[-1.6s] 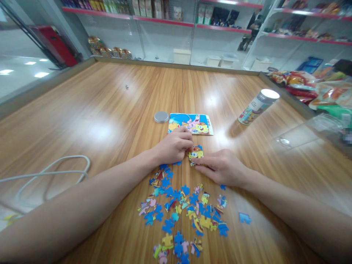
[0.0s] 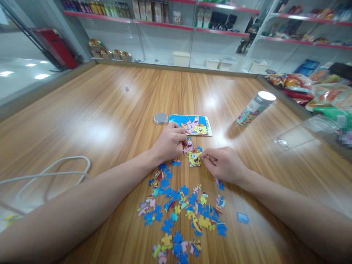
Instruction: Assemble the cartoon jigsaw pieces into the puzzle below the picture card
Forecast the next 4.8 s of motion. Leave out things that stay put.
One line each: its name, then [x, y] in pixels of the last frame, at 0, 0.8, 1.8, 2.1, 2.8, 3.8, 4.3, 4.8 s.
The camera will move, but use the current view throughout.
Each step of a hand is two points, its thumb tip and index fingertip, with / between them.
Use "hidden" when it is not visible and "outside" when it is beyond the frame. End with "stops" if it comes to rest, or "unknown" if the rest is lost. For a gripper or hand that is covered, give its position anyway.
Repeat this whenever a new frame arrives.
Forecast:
pink and yellow jigsaw piece: [197, 190] [195, 182] stops
left hand: [184, 139]/[188, 147] [189, 143]/[192, 147] [171, 127]/[179, 126] [171, 140]/[174, 140] [173, 149]/[172, 148] unknown
right hand: [207, 159]/[202, 160] [200, 186]/[207, 184] [200, 185]/[200, 183] [201, 164]/[198, 161] [200, 165]/[196, 164] [201, 164]/[196, 163] [201, 164]/[196, 163] [205, 175]/[198, 176]

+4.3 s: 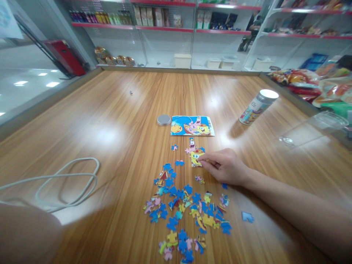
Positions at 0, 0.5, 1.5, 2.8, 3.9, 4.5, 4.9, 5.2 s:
right hand: [203, 163]/[199, 162] [208, 174]/[202, 175] [209, 166]/[226, 177] [216, 167]/[235, 185] [198, 234]/[203, 226] [190, 217]/[183, 211] [191, 254]/[168, 214] [193, 252]/[168, 213]

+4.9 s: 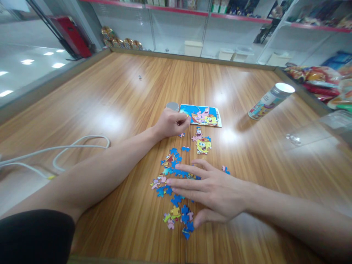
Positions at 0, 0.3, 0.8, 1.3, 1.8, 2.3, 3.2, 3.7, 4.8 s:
blue multicolored jigsaw piece: [227, 184] [227, 184] [227, 184] [227, 184] [227, 184] [227, 184] [224, 180] [220, 164] [208, 147]
left hand: [189, 118]/[176, 127] [189, 118]/[176, 127] [188, 119]/[175, 127] [188, 119]/[174, 127] [188, 119]/[174, 128] [188, 119]/[174, 127] [197, 148]/[207, 146] [197, 147]/[207, 144] [196, 155]/[200, 152]
right hand: [193, 225]/[173, 191] [195, 223]/[173, 190] [221, 159]/[205, 137] [228, 143]/[240, 150] [225, 153]/[239, 150] [229, 181]/[232, 172] [223, 185]/[223, 182] [213, 174]/[215, 171] [206, 151]/[202, 149]

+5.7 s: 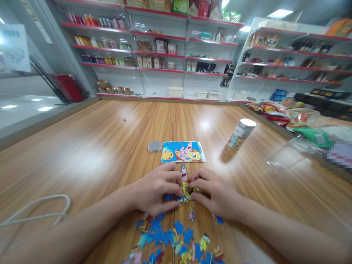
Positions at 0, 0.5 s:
left hand: [181, 206]/[183, 200] [181, 199]/[179, 198]

